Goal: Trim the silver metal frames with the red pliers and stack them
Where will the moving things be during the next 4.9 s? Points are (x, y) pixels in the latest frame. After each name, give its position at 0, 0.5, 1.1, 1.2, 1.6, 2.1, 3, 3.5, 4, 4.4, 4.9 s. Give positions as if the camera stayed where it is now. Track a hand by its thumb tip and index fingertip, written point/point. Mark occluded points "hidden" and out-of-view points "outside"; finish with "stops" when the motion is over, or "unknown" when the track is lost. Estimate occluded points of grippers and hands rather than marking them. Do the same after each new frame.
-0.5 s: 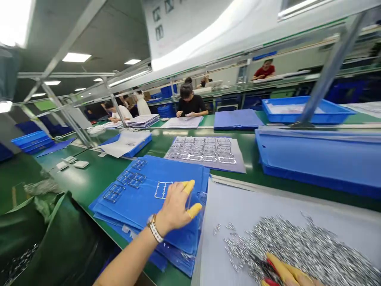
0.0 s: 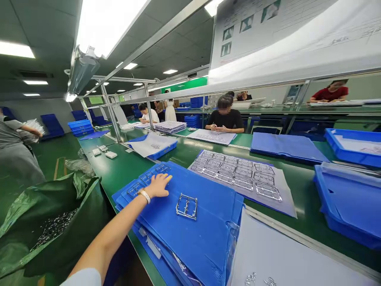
silver metal frame: (164, 183) (170, 181) outside outside outside outside outside outside outside outside outside
left hand: (172, 195)/(175, 178) (175, 186)/(174, 173) (256, 242)/(291, 268) (259, 245)/(294, 274) (263, 250)/(297, 280) (262, 249)/(296, 279) (273, 264)/outside (291, 284)/outside (288, 284)/outside (284, 279)/outside (285, 279)/outside

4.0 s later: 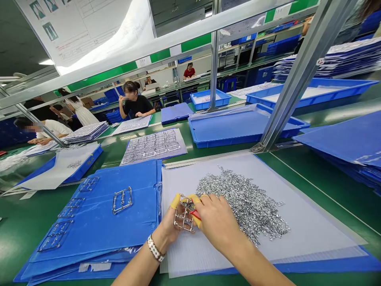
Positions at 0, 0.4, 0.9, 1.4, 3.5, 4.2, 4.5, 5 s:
red-handled pliers: (194, 212) (203, 217) (202, 217) (199, 216) (190, 211) (185, 212) (185, 213) (193, 208)
silver metal frame: (185, 214) (184, 215) (185, 214) (184, 213) hidden (175, 208) (176, 208) (178, 209)
right hand: (197, 210)/(195, 200) (206, 216)/(204, 207) (203, 214)/(203, 206) (205, 212)/(202, 207) (191, 208)/(185, 199) (184, 214)/(184, 202) (184, 214)/(184, 202) (192, 210)/(193, 200)

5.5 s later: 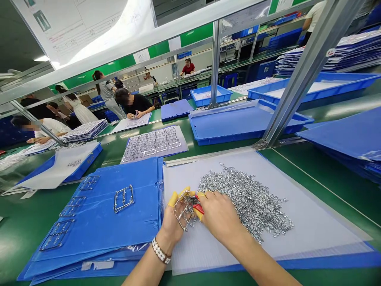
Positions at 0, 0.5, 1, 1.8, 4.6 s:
red-handled pliers: (196, 206) (201, 210) (199, 211) (195, 216) hidden
silver metal frame: (184, 210) (183, 206) (183, 205) (181, 201) (122, 198)
silver metal frame: (72, 207) (72, 207) (72, 207) (72, 207) (145, 196)
left hand: (177, 191)/(189, 188) (171, 187)/(185, 185) (171, 188)/(184, 185) (170, 187)/(182, 184) (132, 184)/(145, 175)
right hand: (199, 205)/(200, 200) (203, 210)/(204, 205) (204, 211)/(204, 206) (198, 217)/(196, 208) unknown

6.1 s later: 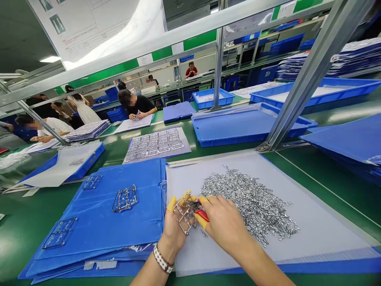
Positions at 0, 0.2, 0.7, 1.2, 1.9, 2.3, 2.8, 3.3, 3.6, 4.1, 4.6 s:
red-handled pliers: (200, 211) (200, 210) (201, 210) (204, 215) (204, 215) (203, 214) (200, 219) (201, 221) (204, 213) (209, 214) (197, 235)
silver metal frame: (186, 213) (187, 214) (186, 214) (186, 210) (187, 209) (187, 210) (186, 205) (188, 205) (183, 202) (187, 207) (192, 213)
left hand: (177, 196)/(190, 193) (178, 196)/(191, 192) (176, 196)/(190, 193) (174, 192)/(188, 189) (175, 193)/(189, 190) (176, 194)/(189, 191) (173, 190)/(186, 187) (176, 192)/(188, 188) (177, 195)/(183, 187) unknown
right hand: (200, 212)/(198, 200) (201, 209)/(202, 202) (203, 211)/(203, 202) (205, 215)/(207, 207) (207, 214)/(207, 209) (207, 215)/(206, 211) (202, 220)/(202, 212) (200, 222)/(200, 214) (199, 219)/(205, 214) (210, 216)/(202, 203) (201, 230)/(191, 218)

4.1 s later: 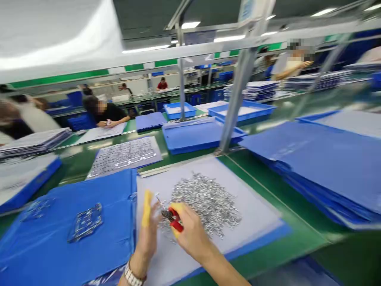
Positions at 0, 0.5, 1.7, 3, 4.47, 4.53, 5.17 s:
red-handled pliers: (173, 218) (163, 242) (168, 215) (168, 215) (167, 226) (167, 226) (177, 223)
right hand: (174, 220)/(167, 209) (167, 237)/(157, 227) (168, 216)/(171, 212) (171, 215)/(173, 212) (168, 227)/(170, 221) (168, 227)/(169, 222) (177, 225)/(178, 218)

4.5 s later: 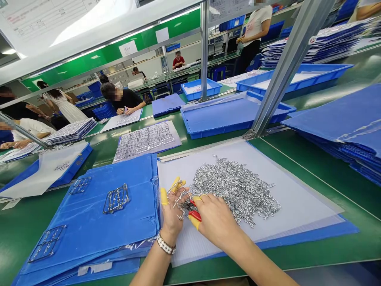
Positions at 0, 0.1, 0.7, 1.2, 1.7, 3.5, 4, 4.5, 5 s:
red-handled pliers: (193, 211) (193, 211) (203, 209) (215, 208) (211, 209) hidden hidden (210, 215) (191, 208)
silver metal frame: (180, 199) (180, 199) (180, 198) (120, 194) (118, 203) stops
silver metal frame: (47, 243) (47, 243) (47, 243) (47, 243) (47, 243) (47, 243) (40, 235) (165, 203) (184, 207)
left hand: (163, 186)/(179, 180) (164, 186)/(179, 180) (163, 186)/(178, 179) (125, 195)/(119, 180) (177, 199)/(181, 193) (98, 195)/(94, 188) (58, 221)/(39, 218) (152, 191)/(164, 177) (172, 188)/(185, 182)
right hand: (194, 212)/(195, 206) (193, 212)/(195, 207) (204, 210)/(204, 204) (210, 209)/(206, 196) (208, 209)/(204, 200) unknown

